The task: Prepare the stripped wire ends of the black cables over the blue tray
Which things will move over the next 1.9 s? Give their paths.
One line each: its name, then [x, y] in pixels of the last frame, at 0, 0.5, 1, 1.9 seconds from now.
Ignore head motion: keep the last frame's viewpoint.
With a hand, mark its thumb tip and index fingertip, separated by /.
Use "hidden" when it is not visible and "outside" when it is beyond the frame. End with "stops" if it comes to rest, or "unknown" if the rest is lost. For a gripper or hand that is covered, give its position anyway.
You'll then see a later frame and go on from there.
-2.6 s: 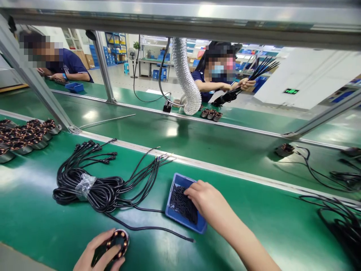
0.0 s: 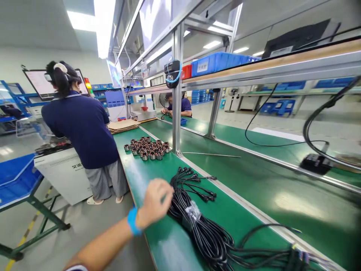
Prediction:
copper-wound ring stator: hidden [166, 165] outside outside
left hand: [172, 196]/[173, 193] [170, 167]/[164, 166] outside outside

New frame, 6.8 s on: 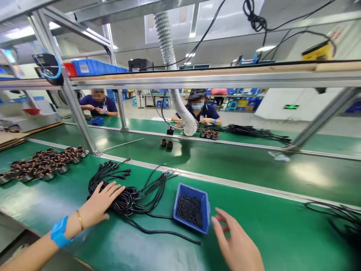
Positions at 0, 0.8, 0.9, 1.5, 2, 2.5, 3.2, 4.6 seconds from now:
black cable with stripped wire ends: hidden [147, 202] [146, 200] [177, 201] stops
left hand: [106, 215]/[124, 189] [170, 198]/[168, 195] [169, 193]/[165, 192] [194, 203]/[192, 202] [191, 197]/[188, 200] [193, 201]/[189, 204] [194, 200]/[189, 204] [196, 201]/[190, 205]
right hand: [213, 220]/[214, 211] [203, 209]/[204, 203] [198, 209]/[195, 203] [192, 205]/[188, 205] [195, 200]/[192, 204] [202, 201]/[198, 203] [203, 202]/[200, 204] [197, 200]/[192, 200]

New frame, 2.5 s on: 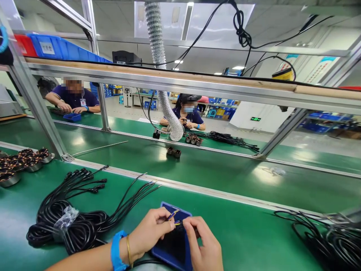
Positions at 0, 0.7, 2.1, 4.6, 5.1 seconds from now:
right hand: [187, 224]/[182, 226] [188, 225]/[184, 228] [181, 223]/[175, 222] unknown

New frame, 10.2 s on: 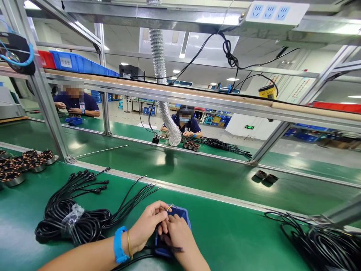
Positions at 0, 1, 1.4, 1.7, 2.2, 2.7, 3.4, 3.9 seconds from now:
left hand: [171, 211]/[170, 212] [172, 219]/[170, 224] [174, 217]/[172, 221] [174, 219]/[171, 222] [174, 220]/[171, 223] [174, 220]/[171, 223] [174, 224]/[172, 226] [173, 220]/[170, 225]
right hand: [168, 232]/[162, 229] [177, 218]/[174, 218] [177, 219]/[172, 219] [180, 214]/[177, 217] [183, 218]/[179, 220] [183, 218]/[179, 220] unknown

